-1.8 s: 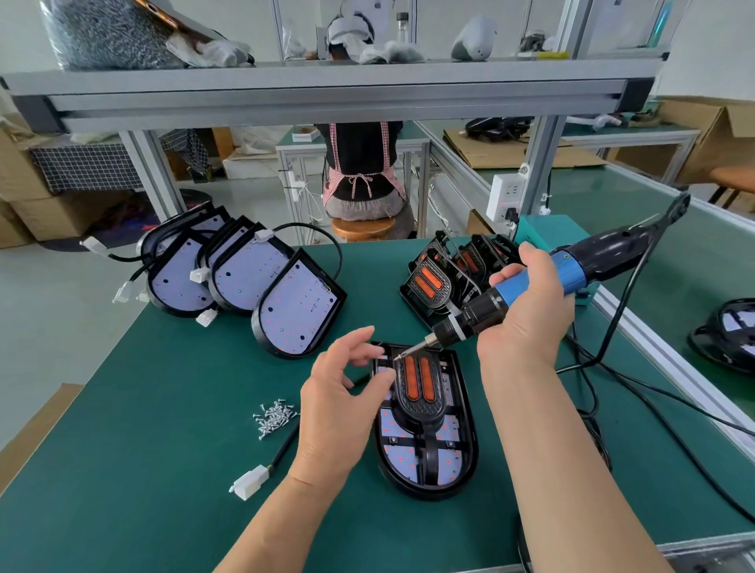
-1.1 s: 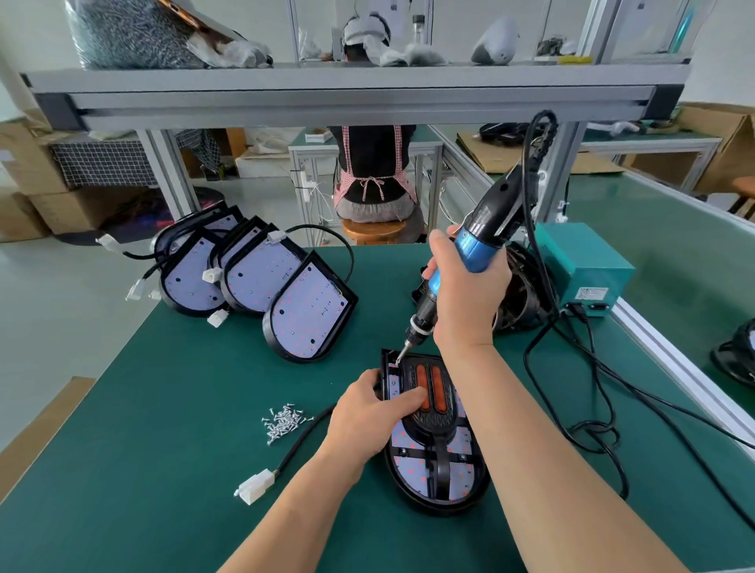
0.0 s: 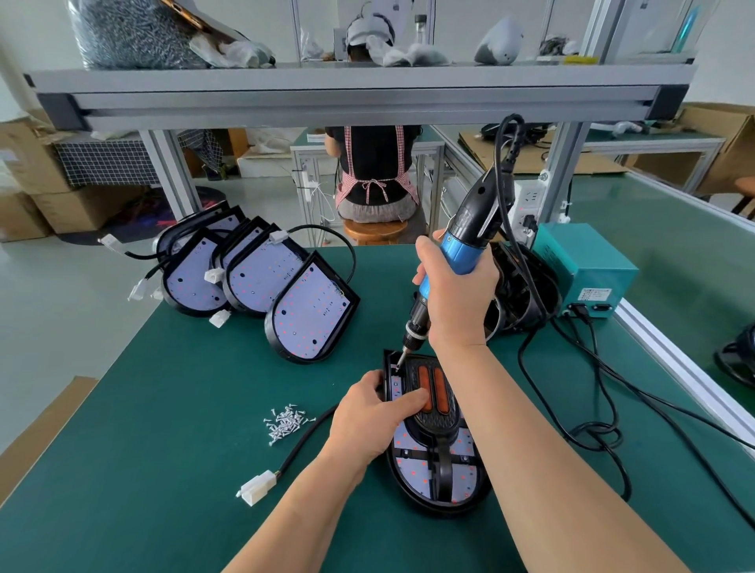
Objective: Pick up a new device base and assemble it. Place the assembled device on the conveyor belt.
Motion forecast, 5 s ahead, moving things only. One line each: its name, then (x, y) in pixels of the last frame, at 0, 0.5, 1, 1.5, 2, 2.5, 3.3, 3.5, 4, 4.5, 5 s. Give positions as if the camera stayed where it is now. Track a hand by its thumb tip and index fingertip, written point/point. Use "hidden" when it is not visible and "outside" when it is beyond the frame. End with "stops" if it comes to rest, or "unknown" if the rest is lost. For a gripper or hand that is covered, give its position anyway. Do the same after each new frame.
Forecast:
blue and black electric screwdriver: (458, 254) (445, 255) (441, 263) (559, 275) (555, 354) (551, 355) (549, 361) stops
assembled lamp unit with orange reflectors: (436, 431) (435, 431) (434, 431) (435, 433) (438, 432) (436, 432) (433, 433) (433, 431) (439, 419) (456, 406) (516, 362)
left hand: (427, 392)/(410, 383) (427, 396)/(413, 389) (427, 394)/(411, 388) (429, 394)/(407, 383) (429, 393)/(405, 381) (430, 393)/(407, 382) (345, 392)/(341, 391) (344, 374)/(347, 375) (414, 359)/(423, 365) (387, 337)/(429, 351) (428, 397)/(437, 400)
right hand: (422, 242)/(436, 240) (410, 251)/(425, 251) (399, 266)/(409, 253) (528, 242)/(545, 252) (526, 344)/(557, 350) (486, 374)/(529, 346) (465, 416)/(472, 380) (466, 413)/(479, 377) (458, 399)/(444, 383) (463, 416)/(435, 377) (506, 397)/(478, 350)

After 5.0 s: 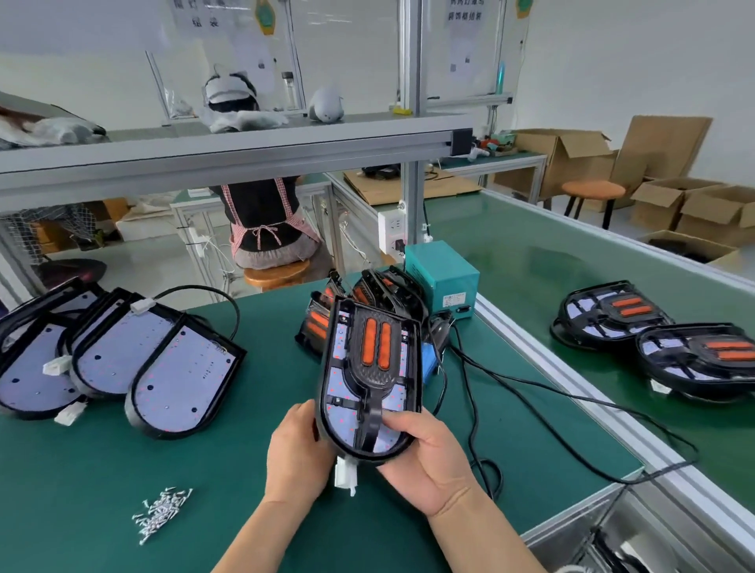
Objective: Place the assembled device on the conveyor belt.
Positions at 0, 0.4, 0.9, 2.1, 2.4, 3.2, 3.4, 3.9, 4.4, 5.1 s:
assembled lamp unit with orange reflectors: (370, 378) (430, 322) (530, 272) (551, 282) stops
black cover frame with orange reflectors: (316, 326) (316, 326) (316, 326) (316, 326) (316, 326) (316, 326) (331, 333) (301, 347) (296, 345) (294, 356)
black device base with pale LED board and cable: (184, 378) (184, 378) (184, 378) (184, 378) (184, 378) (184, 378) (184, 378) (184, 378) (195, 372) (268, 393)
left hand: (323, 431)/(327, 432) (326, 423)/(339, 416) (327, 424)/(340, 417) (329, 421)/(345, 414) (329, 427)/(347, 416) (320, 417)/(335, 413) (317, 416)/(332, 412) (260, 406)/(271, 403) (168, 389)/(134, 391) (231, 412)/(238, 420)
right hand: (369, 412)/(347, 374) (424, 358)/(411, 315) (507, 309)/(515, 279) (538, 288)/(574, 301) (528, 307)/(553, 304) (365, 334)/(378, 316) (375, 341)/(378, 333) (319, 395)/(315, 401) (318, 402)/(304, 379) (322, 405)/(312, 382)

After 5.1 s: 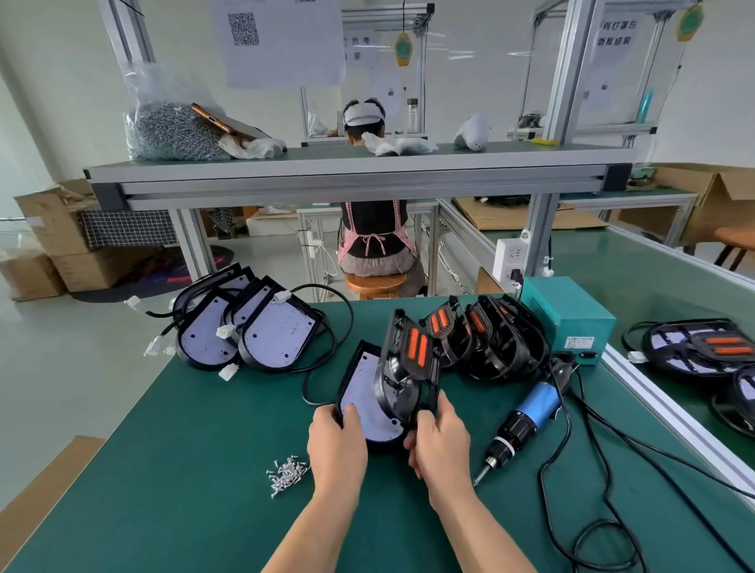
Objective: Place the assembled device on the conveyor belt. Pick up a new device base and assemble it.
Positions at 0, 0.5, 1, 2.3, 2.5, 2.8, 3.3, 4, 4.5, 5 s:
blue and black electric screwdriver: (537, 406) (537, 406) (537, 406) (537, 406) (537, 406) (537, 406) (537, 406) (533, 404) (568, 422) (549, 423)
black cover frame with orange reflectors: (408, 366) (400, 398) (401, 401) (417, 407) (416, 408) (415, 414) (419, 432) (424, 436) (419, 438) (419, 439)
black device base with pale LED board and cable: (375, 396) (395, 413) (400, 416) (417, 419) (416, 420) (415, 426) (419, 444) (425, 449) (420, 451) (420, 452)
left hand: (345, 405)/(349, 414) (361, 421)/(373, 427) (359, 416)/(379, 423) (342, 418)/(354, 399) (355, 425)/(362, 397) (359, 443)/(365, 440) (366, 444)/(372, 464) (396, 441)/(378, 433) (384, 456)/(380, 445) (383, 454)/(380, 444)
right hand: (427, 420)/(418, 395) (433, 427)/(445, 389) (443, 430)/(448, 388) (406, 492)/(401, 465) (410, 488)/(408, 468) (405, 496)/(412, 477) (409, 526)/(414, 507) (502, 399)/(565, 379) (553, 400)/(590, 397) (546, 410)/(535, 419)

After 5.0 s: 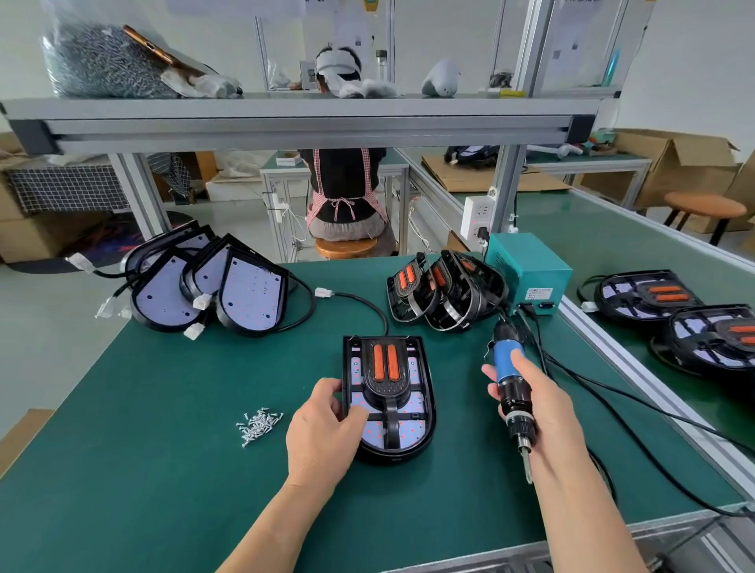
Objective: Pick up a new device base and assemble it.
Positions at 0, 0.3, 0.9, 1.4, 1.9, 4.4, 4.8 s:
blue and black electric screwdriver: (508, 364) (528, 358) (501, 345) (509, 342) (509, 344) (538, 307) (510, 263)
black cover frame with orange reflectors: (388, 386) (388, 393) (390, 400) (396, 401) stops
black device base with pale LED board and cable: (389, 398) (389, 405) (392, 413) (397, 413) stops
left hand: (354, 401)/(350, 391) (352, 407)/(348, 400) (359, 412)/(345, 414) (293, 402)/(283, 398) (296, 389)/(300, 393) (412, 389)/(409, 351) (396, 372)/(359, 368)
right hand: (506, 352)/(496, 362) (513, 344)/(495, 336) (498, 321)/(475, 314) (527, 320)/(496, 314) (509, 319)/(502, 316) (549, 262)/(541, 271) (497, 233)/(503, 244)

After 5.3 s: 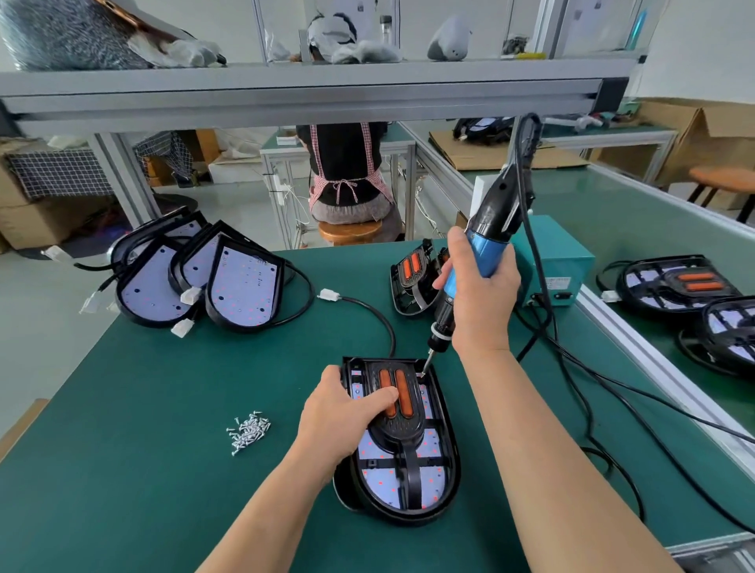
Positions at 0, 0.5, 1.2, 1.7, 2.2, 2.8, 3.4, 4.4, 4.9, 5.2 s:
blue and black electric screwdriver: (479, 254) (474, 255) (468, 255) (503, 241) (523, 239) (525, 242) (527, 241) (524, 249) (524, 262) (514, 261)
left hand: (398, 388)/(365, 382) (398, 388)/(372, 375) (398, 387)/(371, 377) (406, 380)/(405, 353) (412, 370)/(404, 406) (416, 364)/(405, 405) (413, 367)/(412, 393) (412, 371)/(399, 411) (404, 380)/(389, 416) (409, 391)/(390, 423)
right hand: (454, 231)/(463, 240) (448, 235)/(457, 247) (445, 234)/(451, 246) (482, 205)/(486, 224) (504, 201)/(503, 217) (507, 203)/(506, 220) (511, 199)/(511, 218) (509, 205)/(508, 225) (509, 221)/(509, 238) (491, 225)/(493, 241)

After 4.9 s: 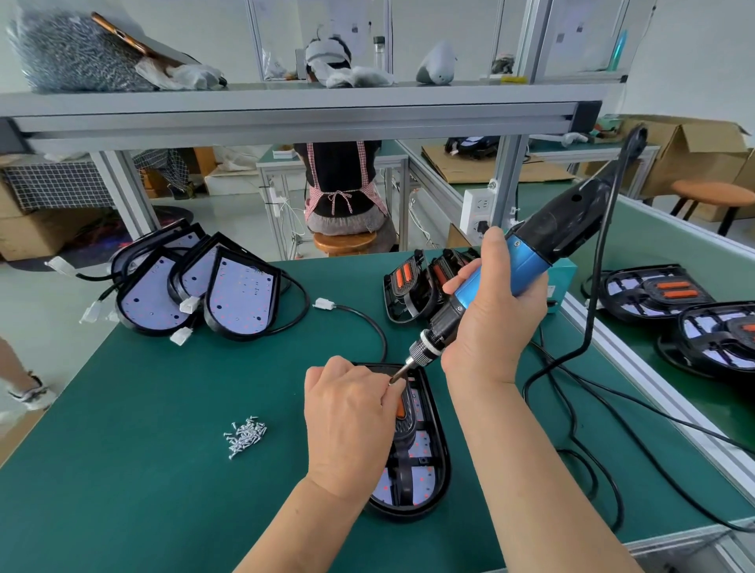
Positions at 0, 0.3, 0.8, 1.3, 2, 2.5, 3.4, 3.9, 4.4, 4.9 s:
blue and black electric screwdriver: (504, 271) (494, 269) (506, 258) (479, 265) (473, 267) (464, 265) (457, 269) (455, 270) (449, 263) (459, 272)
left hand: (395, 384)/(381, 418) (401, 394)/(382, 424) (404, 398)/(354, 337) (392, 400)/(363, 384) stops
right hand: (490, 233)/(490, 249) (473, 237)/(475, 252) (483, 227)/(486, 240) (457, 245)/(465, 258) (450, 246)/(458, 255) (440, 246)/(447, 258) (432, 249)/(438, 259) (429, 253)/(434, 262) (425, 250)/(431, 259) (432, 255)/(438, 264)

